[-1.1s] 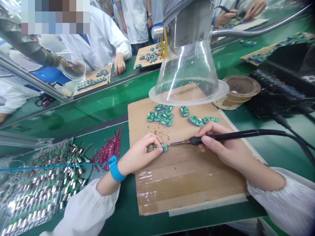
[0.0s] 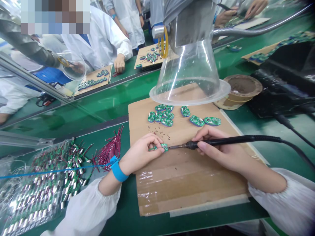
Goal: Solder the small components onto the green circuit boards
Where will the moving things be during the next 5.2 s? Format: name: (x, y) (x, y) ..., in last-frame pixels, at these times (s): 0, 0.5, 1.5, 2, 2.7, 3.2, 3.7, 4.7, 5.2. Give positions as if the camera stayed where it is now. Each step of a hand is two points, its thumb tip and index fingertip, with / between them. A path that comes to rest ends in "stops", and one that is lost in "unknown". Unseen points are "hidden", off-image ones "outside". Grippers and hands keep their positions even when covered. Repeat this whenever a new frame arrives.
black soldering iron: (217, 142) (217, 142) (222, 137) (241, 133) (219, 136) (182, 151) (176, 150) (214, 135) (211, 144)
small green circuit board: (164, 147) (165, 147) (162, 147) (104, 99) stops
small green circuit board: (160, 108) (160, 108) (160, 108) (157, 116) (152, 128) (159, 148) (163, 146) stops
short red wire: hidden hidden hidden hidden hidden hidden (110, 141) (158, 150) (160, 151)
left hand: (163, 150)/(160, 151) (165, 149)/(161, 152) (163, 148)/(160, 151) (115, 108)/(115, 97) (156, 130)/(152, 126) (110, 140)/(109, 140) (109, 142)/(111, 143) (160, 152)/(159, 154) (159, 155)/(158, 159)
right hand: (196, 143)/(196, 142) (196, 143)/(196, 143) (203, 135)/(203, 138) (219, 124)/(212, 124) (204, 135)/(195, 130) (168, 155)/(166, 144) (166, 153)/(161, 147) (198, 134)/(199, 132) (195, 143)/(195, 143)

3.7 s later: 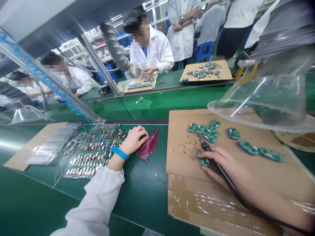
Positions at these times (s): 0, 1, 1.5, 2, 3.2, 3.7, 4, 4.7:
black soldering iron: (220, 168) (282, 169) (275, 177) (273, 180) (270, 180) (269, 182) (269, 182) (268, 178)
short red wire: (148, 136) (196, 161) stops
left hand: (148, 137)/(148, 138) (198, 163)/(196, 165) (197, 166)/(195, 169) (197, 165)/(195, 169) stops
right hand: (206, 167)/(201, 159) (257, 161)/(257, 159) (252, 169)/(248, 169) (243, 173)/(243, 171) (241, 173)/(241, 171) (241, 176)/(241, 173) (240, 176)/(239, 172) (241, 170)/(240, 170)

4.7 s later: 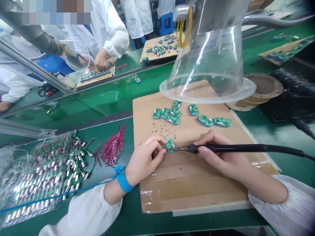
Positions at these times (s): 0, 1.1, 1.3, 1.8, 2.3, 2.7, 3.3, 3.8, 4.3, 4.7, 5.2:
black soldering iron: (219, 148) (186, 151) (181, 151) (180, 151) (181, 151) (181, 150) (182, 152) (198, 148) (197, 153) stops
small green circuit board: (169, 145) (168, 149) (168, 150) (167, 149) (167, 150) (167, 150) (167, 151) (171, 152) hidden hidden hidden
short red wire: (164, 149) (162, 142) (162, 140) (161, 139) (161, 139) (161, 139) (160, 139) (160, 138) stops
small metal component with green leads: hidden hidden hidden hidden (78, 135) (88, 130) (106, 121) (163, 143) (172, 150) stops
left hand: (163, 151)/(162, 156) (121, 127)/(123, 126) (86, 139)/(87, 136) (80, 138)/(78, 134) (82, 135)/(80, 131) (92, 128)/(90, 124) (107, 126)/(107, 120) (168, 144)/(167, 144) (173, 153)/(173, 152) (169, 152)/(169, 151) (172, 155)/(172, 152)

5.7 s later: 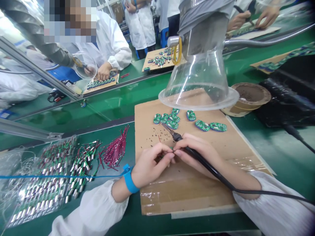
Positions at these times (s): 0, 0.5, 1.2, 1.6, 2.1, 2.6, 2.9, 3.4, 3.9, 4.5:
black soldering iron: (195, 154) (195, 155) (193, 153) (194, 153) (192, 155) (192, 155) (201, 148) (220, 139) (216, 142) (216, 143)
small metal component with green leads: (171, 151) (171, 151) (163, 149) (160, 146) (159, 142) (162, 148) (162, 149) stops
left hand: (172, 156)/(172, 156) (171, 155)/(171, 155) (168, 150)/(168, 152) (164, 146)/(163, 149) (160, 143)/(159, 147) (166, 151)/(166, 152) (166, 151)/(167, 152) (165, 150)/(164, 152) stops
right hand: (176, 153)/(176, 153) (177, 152)/(176, 154) (176, 150)/(174, 149) (177, 148)/(174, 148) (177, 151)/(173, 150) (178, 150)/(173, 150) (184, 142)/(179, 140) (200, 136)/(201, 135) (199, 140)/(201, 145) (196, 142)/(200, 145)

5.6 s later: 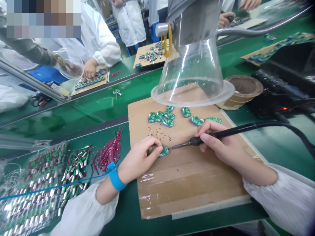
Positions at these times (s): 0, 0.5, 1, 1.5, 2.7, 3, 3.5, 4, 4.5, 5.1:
black soldering iron: (219, 135) (217, 138) (216, 142) (218, 140) (217, 140) (217, 141) (215, 142) stops
left hand: (161, 148)/(162, 150) (163, 151)/(164, 154) (164, 150)/(165, 154) (163, 151)/(163, 154) (163, 152)/(163, 156) (162, 156)/(162, 158) stops
right hand: (199, 133)/(201, 139) (197, 138)/(199, 142) (194, 144)/(197, 145) (197, 140)/(199, 144) (195, 141)/(200, 143) (194, 144)/(197, 146) stops

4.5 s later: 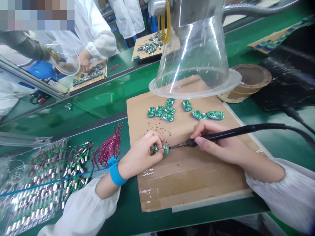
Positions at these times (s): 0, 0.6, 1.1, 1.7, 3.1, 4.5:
right hand: (193, 139)/(197, 142) (192, 139)/(197, 141) (192, 141)/(196, 140) (192, 141)/(194, 140) (201, 130)/(205, 136) (197, 138)/(200, 142)

